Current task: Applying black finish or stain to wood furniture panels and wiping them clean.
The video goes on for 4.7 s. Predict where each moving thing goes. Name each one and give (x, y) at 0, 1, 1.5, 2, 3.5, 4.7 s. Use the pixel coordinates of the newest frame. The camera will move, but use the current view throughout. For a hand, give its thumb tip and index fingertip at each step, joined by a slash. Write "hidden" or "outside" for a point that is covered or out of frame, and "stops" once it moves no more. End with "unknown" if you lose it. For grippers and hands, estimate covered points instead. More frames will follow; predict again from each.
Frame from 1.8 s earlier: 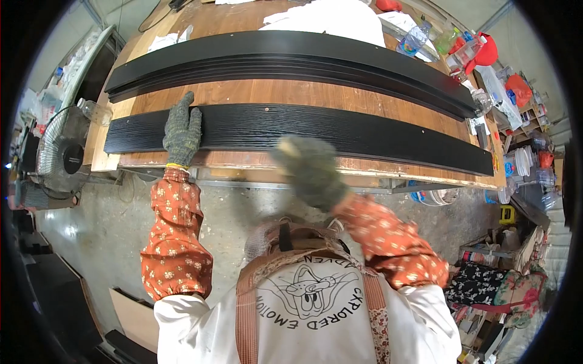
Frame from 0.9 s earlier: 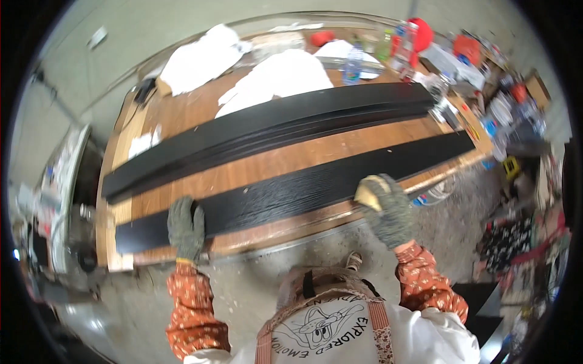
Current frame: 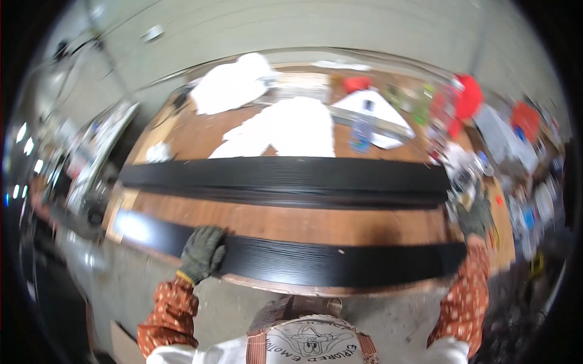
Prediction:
stained white rag: (159, 153) (157, 136) (283, 239) (367, 257) (371, 247) (483, 212)
left hand: (220, 248)/(217, 230) (181, 144)/(177, 136) (251, 250)/(255, 226) (243, 260)/(256, 223) (242, 259)/(251, 218) (388, 266)/(400, 231)
right hand: (462, 204)/(478, 182) (289, 260)/(309, 241) (341, 243)/(365, 237) (340, 248)/(351, 233) (322, 252)/(332, 232) (474, 191)/(476, 177)

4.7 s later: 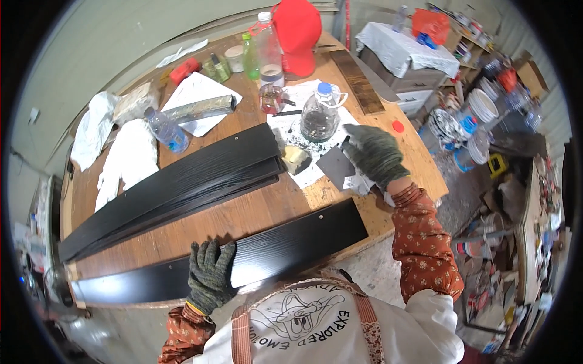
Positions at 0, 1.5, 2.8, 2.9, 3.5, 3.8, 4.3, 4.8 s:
stained white rag: (363, 180) (353, 149) stops
clear bottle with blue cap and white handle: (320, 116) (322, 111) (237, 109) stops
cream scraper with black putty: (296, 159) (264, 186) (257, 198) (258, 198) (268, 198) (269, 198) (268, 201) (272, 197)
left hand: (239, 282)/(229, 247) (272, 200)/(260, 174) (278, 212)/(252, 186) (278, 208)/(262, 190) (278, 208)/(263, 185) (285, 208)/(265, 182) (281, 212)/(261, 182) (280, 212)/(262, 182)
right hand: (341, 152)/(342, 130) (330, 88)/(322, 76) (299, 100)/(302, 100) (302, 99)/(303, 98) (287, 107)/(288, 104) (291, 108)/(292, 103) (288, 100)/(289, 97) (290, 100)/(288, 96)

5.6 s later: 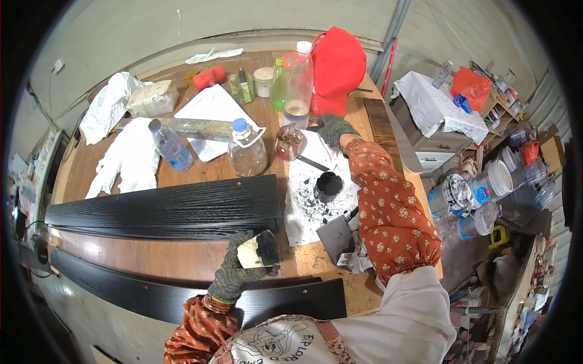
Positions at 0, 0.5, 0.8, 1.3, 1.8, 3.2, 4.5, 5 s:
cream scraper with black putty: (259, 250) (320, 142) (311, 145) (301, 144) (302, 136) (312, 207) (280, 231) (279, 233)
thin dark metal blade: (312, 128) (320, 123) (325, 119) (334, 112) (328, 175) (344, 190) (311, 250) (336, 182)
left hand: (264, 275)/(251, 235) (330, 157)/(313, 139) (315, 137)/(316, 136) (311, 144)/(298, 138) (307, 142)/(296, 134) (319, 225)/(303, 199) (288, 257)/(275, 216) (286, 254)/(272, 220)
right hand: (315, 130)/(314, 124) (309, 133)/(312, 131) (323, 140)/(320, 137) (355, 110)/(352, 108) (338, 183)/(333, 175) (362, 202)/(358, 190) (339, 269)/(330, 256) (344, 185)/(341, 178)

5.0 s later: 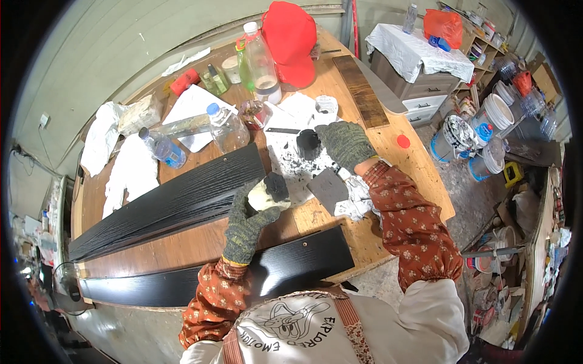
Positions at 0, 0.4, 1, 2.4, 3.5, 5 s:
cream scraper with black putty: (269, 193) (264, 195) (273, 191) (296, 157) (286, 163) (269, 180)
thin dark metal blade: (318, 136) (313, 135) (315, 138) (322, 139) (319, 165) (311, 193)
left hand: (279, 211)/(261, 183) (273, 215)/(256, 186) (282, 210)/(266, 185) (301, 165)/(288, 155) (290, 182)/(279, 153) (278, 204)/(259, 165)
right hand: (326, 137)/(321, 131) (323, 136)/(320, 132) (322, 138)/(319, 135) (339, 149)/(333, 140) (349, 173)/(340, 160) (338, 207)/(329, 193)

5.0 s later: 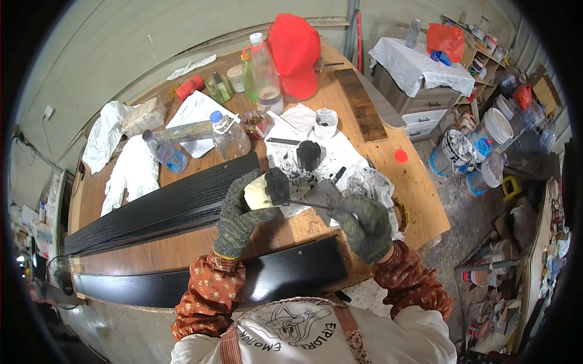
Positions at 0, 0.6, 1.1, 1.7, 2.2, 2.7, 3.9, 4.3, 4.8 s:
cream scraper with black putty: (268, 189) (272, 199) (268, 192) (271, 201) (272, 204) (264, 200) (224, 202) (217, 226) (216, 231)
thin dark metal blade: (308, 204) (294, 184) (291, 199) (299, 189) (297, 177) (291, 215) (267, 118) (254, 111) (261, 117)
left hand: (276, 213)/(259, 175) (279, 220)/(260, 181) (272, 209)/(262, 183) (277, 225)/(262, 187) (277, 225)/(262, 190) (272, 223)/(256, 188) (235, 222)/(215, 193) (228, 242)/(210, 219) (227, 247)/(207, 224)
right hand: (334, 218)/(325, 204) (323, 186)/(314, 179) (324, 227)/(309, 208) (334, 184)/(325, 183) (332, 183)/(324, 175) (326, 235)/(317, 220) (316, 120)/(308, 111) (269, 100)/(274, 101) (265, 122)/(280, 102)

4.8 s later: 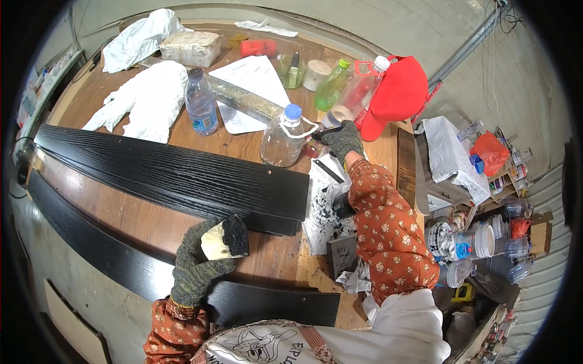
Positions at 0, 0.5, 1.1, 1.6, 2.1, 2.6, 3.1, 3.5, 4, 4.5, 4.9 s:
clear bottle with blue cap and white handle: (283, 137) (283, 137) (283, 137) (283, 137) (283, 137) (286, 138) (383, 187) (364, 202) (359, 215) stops
cream scraper with black putty: (225, 239) (222, 243) (225, 243) (221, 258) (225, 259) (226, 252) (227, 252) (230, 248) (279, 255) (306, 239) (375, 263)
thin dark metal blade: (323, 134) (327, 143) (341, 152) stops
small reddish plastic cup: (317, 146) (328, 148) (331, 160) stops
left hand: (234, 266)/(216, 224) (232, 270)/(213, 227) (233, 269)/(215, 225) (234, 281)/(208, 240) (238, 282)/(211, 241) (238, 277)/(215, 234) (236, 278)/(217, 233) (237, 274)/(222, 230) (279, 281)/(266, 233) (276, 297)/(259, 251) (180, 286)/(174, 253)
right hand: (317, 136)/(340, 126) (331, 135)/(350, 124) (363, 150)/(369, 141) (355, 152)/(360, 147) (368, 148)/(377, 148) (283, 118)/(286, 97) (408, 170)/(412, 145) (381, 199)/(385, 172) (294, 281)/(305, 226) (314, 265)/(333, 200) (372, 281)/(383, 253)

